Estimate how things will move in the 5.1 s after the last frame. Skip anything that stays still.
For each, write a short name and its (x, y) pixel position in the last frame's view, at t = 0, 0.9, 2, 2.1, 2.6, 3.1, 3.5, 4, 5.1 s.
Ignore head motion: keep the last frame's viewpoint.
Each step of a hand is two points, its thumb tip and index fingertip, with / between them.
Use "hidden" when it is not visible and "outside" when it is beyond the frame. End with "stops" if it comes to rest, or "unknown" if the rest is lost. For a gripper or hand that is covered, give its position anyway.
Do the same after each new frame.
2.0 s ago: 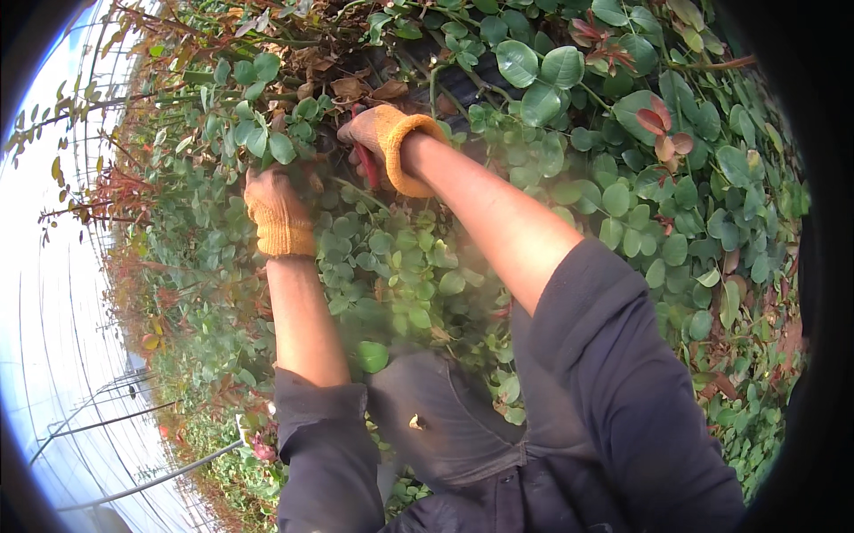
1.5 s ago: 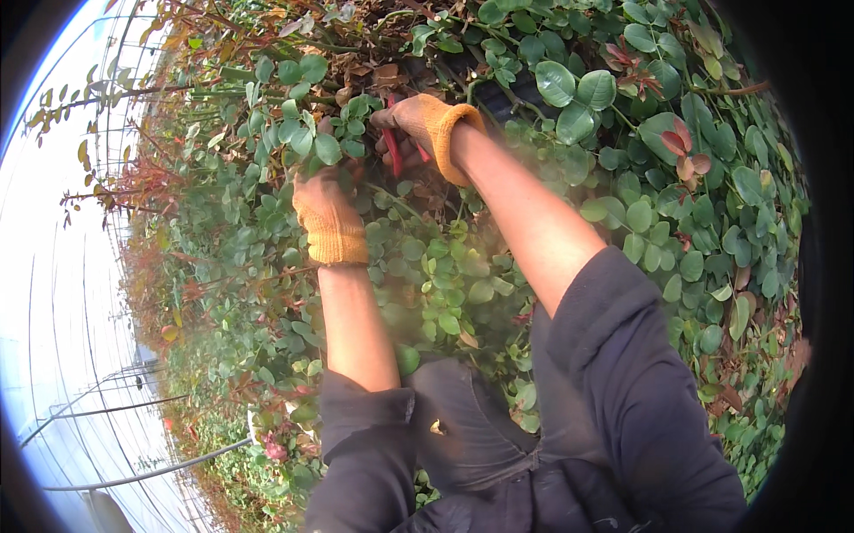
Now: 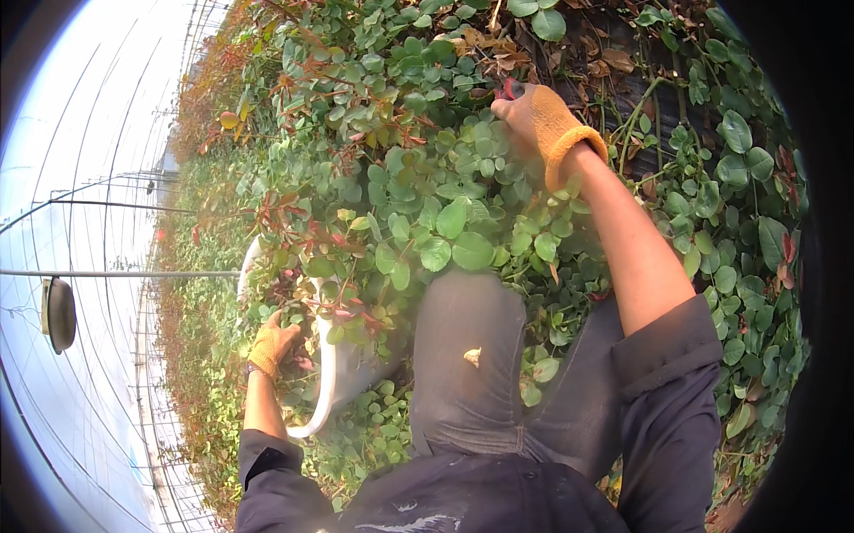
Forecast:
red-handled pruning shears: (508, 91) (550, 88) (483, 116) (465, 122) (442, 126) (436, 125) (432, 100) (427, 101) (420, 77)
bunch of leafy rose stems with dry leaves: hidden hidden (386, 118) (384, 121) (376, 128) (383, 139) (378, 112) (378, 111) (355, 129)
left hand: (293, 327)/(282, 314) (352, 127)/(358, 85) (400, 119)/(392, 104) (398, 117)/(393, 104) (394, 118)/(387, 100) (403, 139)/(391, 113) (384, 120)/(357, 73) (391, 114)/(376, 92) (372, 122)/(371, 109)
right hand: (493, 103)/(513, 119) (533, 93)/(539, 108) (470, 140)/(480, 152) (457, 145)/(463, 153) (439, 147)/(455, 167) (425, 133)/(436, 148) (442, 133)/(435, 133) (430, 121)/(440, 120) (410, 88)/(420, 94)

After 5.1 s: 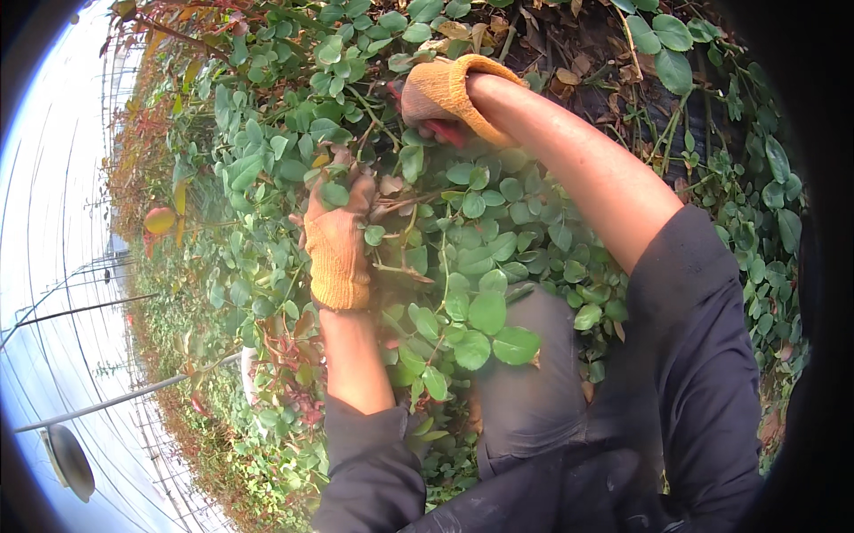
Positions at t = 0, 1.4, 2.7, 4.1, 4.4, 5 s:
red-handled pruning shears: (407, 101) (350, 140) (350, 131) (684, 83) (702, 121) (715, 129)
bunch of leafy rose stems with dry leaves: (344, 189) hidden hidden (257, 285) (427, 122) (157, 416)
left hand: (368, 176)/(355, 155) (410, 193)/(404, 179) (445, 206)/(433, 182) (232, 224)/(226, 210) (454, 125)/(409, 129) (124, 388)/(87, 333)
right hand: (400, 118)/(411, 122) (338, 133)/(329, 139) (349, 119)/(326, 129) (673, 74)/(628, 41) (698, 113)/(660, 83) (707, 117)/(673, 89)

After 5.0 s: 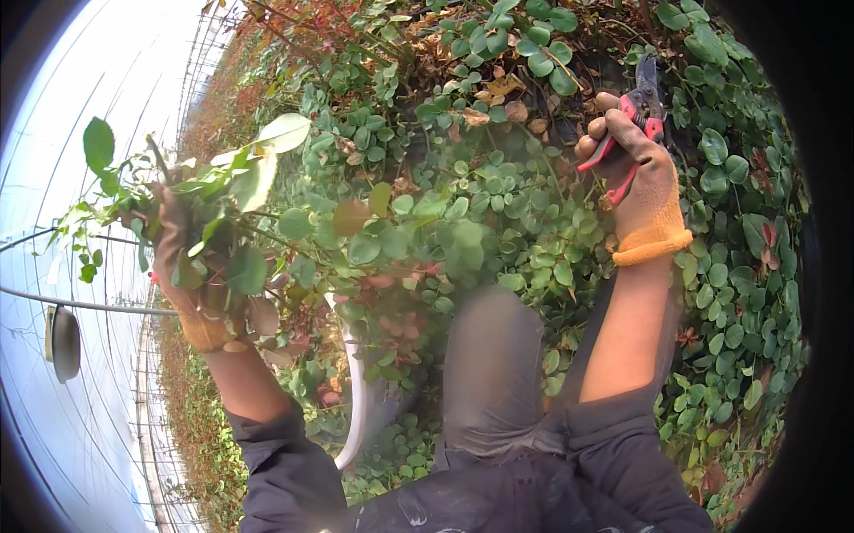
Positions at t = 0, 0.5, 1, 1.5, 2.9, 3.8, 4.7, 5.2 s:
red-handled pruning shears: (636, 125) (625, 125) (583, 139) (574, 140) (498, 214) (494, 222) (498, 197) (529, 168)
bunch of leafy rose stems with dry leaves: (213, 220) (196, 328) (307, 317) (294, 350) stops
dry brown twig: hidden hidden hidden hidden hidden (388, 157) (264, 353) (240, 322)
left hand: (191, 218)/(180, 183) (195, 331)/(196, 327) (321, 341)/(312, 336) (205, 337)/(210, 338) (398, 154)/(381, 142) (365, 162)/(374, 157) (265, 374)/(254, 353) (214, 196)/(180, 162)
right hand: (619, 113)/(601, 102) (606, 113)/(592, 105) (561, 129)/(557, 123) (555, 127)/(545, 130) (500, 245)/(501, 234) (484, 234)/(497, 240) (483, 214)/(489, 216) (528, 192)/(528, 186)

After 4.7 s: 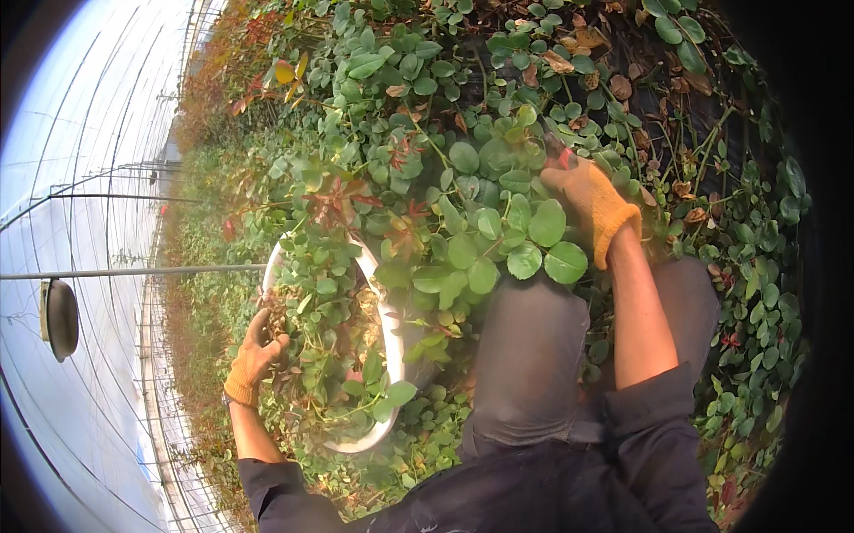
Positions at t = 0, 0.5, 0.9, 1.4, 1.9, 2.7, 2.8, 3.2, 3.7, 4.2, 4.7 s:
red-handled pruning shears: (563, 157) (623, 136) (524, 102) (457, 89) (448, 79) (438, 91) (429, 89) (424, 94) (420, 95) (421, 89) (402, 92)
dry brown twig: (276, 314) (256, 306) hidden hidden hidden hidden hidden hidden hidden hidden hidden
bunch of long rose stems with broad leaves: hidden hidden hidden (401, 101) (408, 102) (381, 105) (376, 103) (362, 116) (363, 116) (363, 118) (350, 115)
left hand: (279, 341)/(265, 316) (216, 132)/(168, 93) (418, 87)/(375, 47) (415, 92)/(409, 86) (419, 98)/(405, 89) (389, 90)/(386, 82) (378, 89)/(378, 83) (372, 98)/(375, 93) (376, 96)/(375, 93) (371, 105)/(378, 96) (359, 90)/(365, 95)
right hand: (546, 174)/(549, 176) (621, 163)/(618, 156) (514, 125)/(517, 112) (442, 100)/(448, 114) (435, 90)/(440, 101) (425, 100)/(432, 115) (415, 95)/(422, 111) (406, 94)/(410, 107) (402, 85)/(405, 100) (408, 80)/(406, 96) (396, 102)/(394, 109)

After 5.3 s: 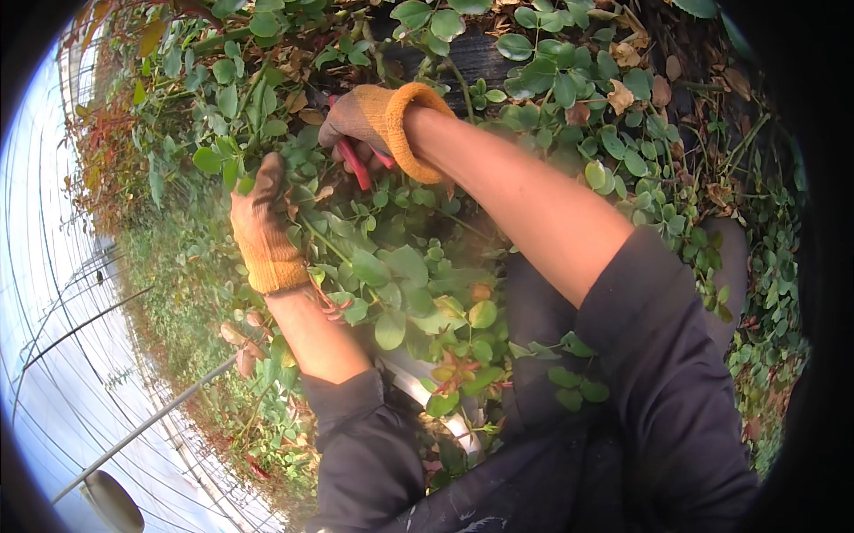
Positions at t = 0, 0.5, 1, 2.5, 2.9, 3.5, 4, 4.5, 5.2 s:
red-handled pruning shears: (342, 124) (336, 111) (341, 137) (361, 120) (357, 131) (356, 131) (359, 127) (360, 123) (363, 134)
bunch of long rose stems with broad leaves: (280, 200) (279, 217) (267, 184) (261, 125) (269, 151) (278, 157) (282, 157) (275, 164) (301, 195)
left hand: (271, 158)/(276, 148) (264, 173)/(276, 168) (244, 153)/(256, 144) (269, 78)/(278, 71) (261, 110)/(270, 104) (263, 126)/(277, 126) (275, 129)/(280, 126) (262, 132)/(269, 121) (297, 186)/(299, 174)
right hand: (330, 148)/(346, 161) (327, 137)/(339, 145) (322, 138)/(334, 152) (354, 148)/(360, 152) (352, 149)/(359, 166) (345, 131)/(356, 153) (344, 121)/(353, 137) (345, 134)/(346, 142) (352, 143)/(352, 138)

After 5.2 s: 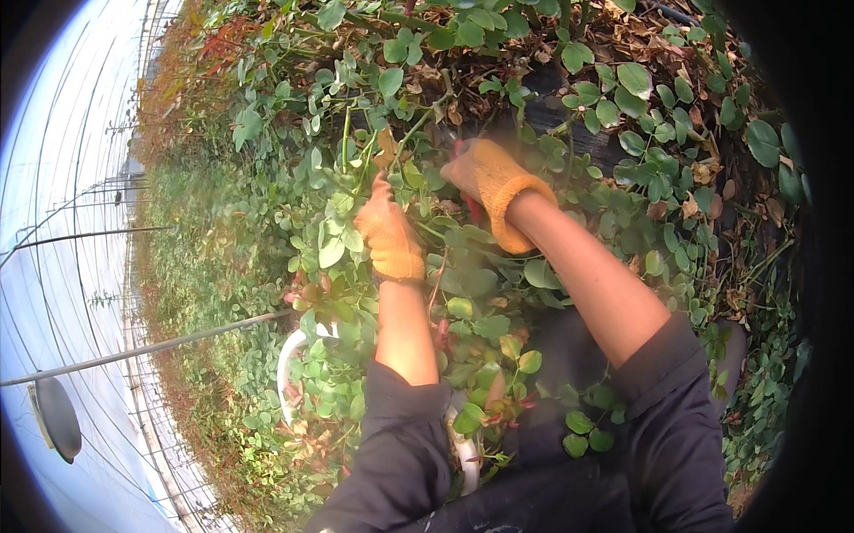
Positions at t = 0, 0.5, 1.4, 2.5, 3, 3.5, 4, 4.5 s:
red-handled pruning shears: (462, 160) (469, 149) (468, 143) (443, 154) (544, 219) (673, 311) (609, 316) (617, 311)
bunch of long rose stems with broad leaves: (380, 193) (386, 188) (388, 176) (347, 195) (350, 197) (263, 428) (147, 527) (236, 454)
left hand: (380, 184)/(384, 173) (393, 178)/(395, 193) (394, 169)/(390, 195) (337, 188)/(365, 191) (336, 182)/(358, 178) (208, 431)/(164, 398) unknown
right hand: (451, 165)/(448, 160) (463, 162)/(468, 168) (449, 151)/(457, 151) (429, 136)/(427, 147) (530, 215)/(515, 208) (671, 309)/(648, 288) (600, 320)/(581, 300) (612, 312)/(592, 295)

